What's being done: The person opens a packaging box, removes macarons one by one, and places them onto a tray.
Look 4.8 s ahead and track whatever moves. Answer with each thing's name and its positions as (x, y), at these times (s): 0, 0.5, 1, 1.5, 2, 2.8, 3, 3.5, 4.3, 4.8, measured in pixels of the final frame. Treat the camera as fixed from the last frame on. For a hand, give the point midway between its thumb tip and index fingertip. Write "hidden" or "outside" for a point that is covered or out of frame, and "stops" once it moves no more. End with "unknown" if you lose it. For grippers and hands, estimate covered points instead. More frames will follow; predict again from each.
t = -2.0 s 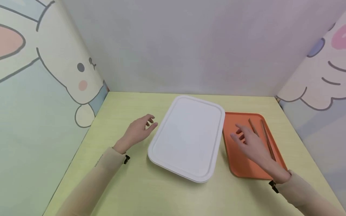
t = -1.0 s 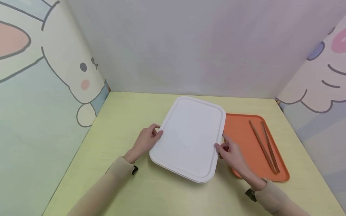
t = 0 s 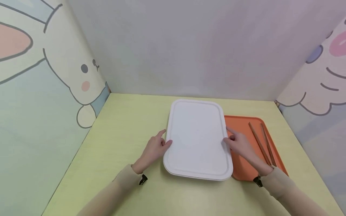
white plastic lid: (197, 138) (202, 138) (202, 137) (202, 138) (200, 135) (174, 120) (163, 118) (141, 123) (129, 138) (128, 146)
left hand: (168, 137) (173, 139) (173, 140) (174, 145) (170, 140) (140, 128) (128, 128) (104, 132) (95, 148) (97, 153)
right hand: (227, 133) (230, 134) (229, 141) (231, 147) (230, 143) (208, 130) (196, 129) (173, 133) (155, 148) (152, 156)

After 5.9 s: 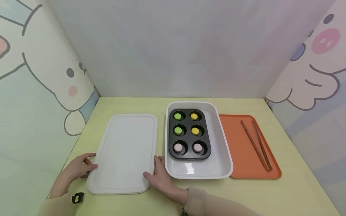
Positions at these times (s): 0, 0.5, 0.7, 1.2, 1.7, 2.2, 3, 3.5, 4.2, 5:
metal tongs: (259, 146) (259, 146) (259, 146) (259, 146) (259, 146) (259, 146) (258, 145) (257, 145) (256, 140) (247, 126)
left hand: (93, 163) (91, 160) (90, 155) (107, 137) (139, 128) (160, 129) (167, 136) stops
right hand: (149, 165) (144, 164) (144, 162) (169, 139) (207, 123) (244, 123) (257, 138) (255, 138) (255, 133) (244, 121)

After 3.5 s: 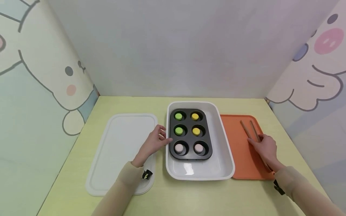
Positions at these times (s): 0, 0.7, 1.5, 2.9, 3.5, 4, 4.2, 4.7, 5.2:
metal tongs: (259, 146) (258, 141) (250, 126) (230, 143) (230, 141) (231, 142) (232, 137) (249, 119) (262, 121)
pink macaron: (198, 148) (198, 148) (198, 148) (198, 148) (198, 147) (199, 146) (200, 140) (219, 114) (237, 113)
right hand: (256, 139) (256, 134) (246, 121) (223, 146) (222, 148) (223, 147) (226, 143) (246, 122) (262, 123)

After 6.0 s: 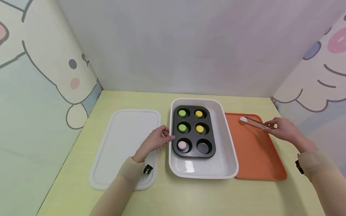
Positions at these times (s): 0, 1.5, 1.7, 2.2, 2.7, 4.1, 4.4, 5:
metal tongs: (267, 127) (259, 118) (253, 118) (241, 124) (221, 135) (213, 143) (213, 143) (230, 123)
pink macaron: (182, 145) (182, 145) (182, 145) (182, 145) (182, 145) (182, 145) (182, 144) (196, 118)
right hand: (267, 128) (256, 119) (251, 118) (231, 124) (213, 139) (204, 148) (204, 147) (222, 125)

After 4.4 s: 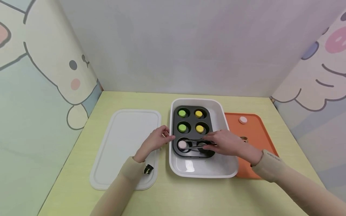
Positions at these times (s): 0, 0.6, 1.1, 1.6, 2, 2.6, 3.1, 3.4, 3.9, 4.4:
metal tongs: (213, 143) (230, 122) (257, 113) (260, 121) (257, 126) (256, 126) (256, 126) (258, 122) (250, 120) (235, 127)
pink macaron: (182, 144) (196, 118) (224, 103) (233, 110) (230, 116) (229, 118) stops
right hand: (204, 147) (222, 125) (250, 113) (256, 119) (252, 126) (250, 128) (252, 127) (253, 123) (243, 121) (228, 129)

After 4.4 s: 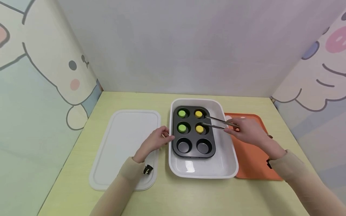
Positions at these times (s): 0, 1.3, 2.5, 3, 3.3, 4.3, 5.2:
metal tongs: (235, 127) (229, 134) (261, 126) (274, 138) (277, 144) (276, 147) (273, 141)
yellow macaron: (200, 129) (200, 129) (229, 113) (245, 122) (248, 128) (247, 132) (247, 132)
right hand: (228, 130) (220, 137) (254, 130) (268, 139) (271, 144) (271, 146) (268, 139)

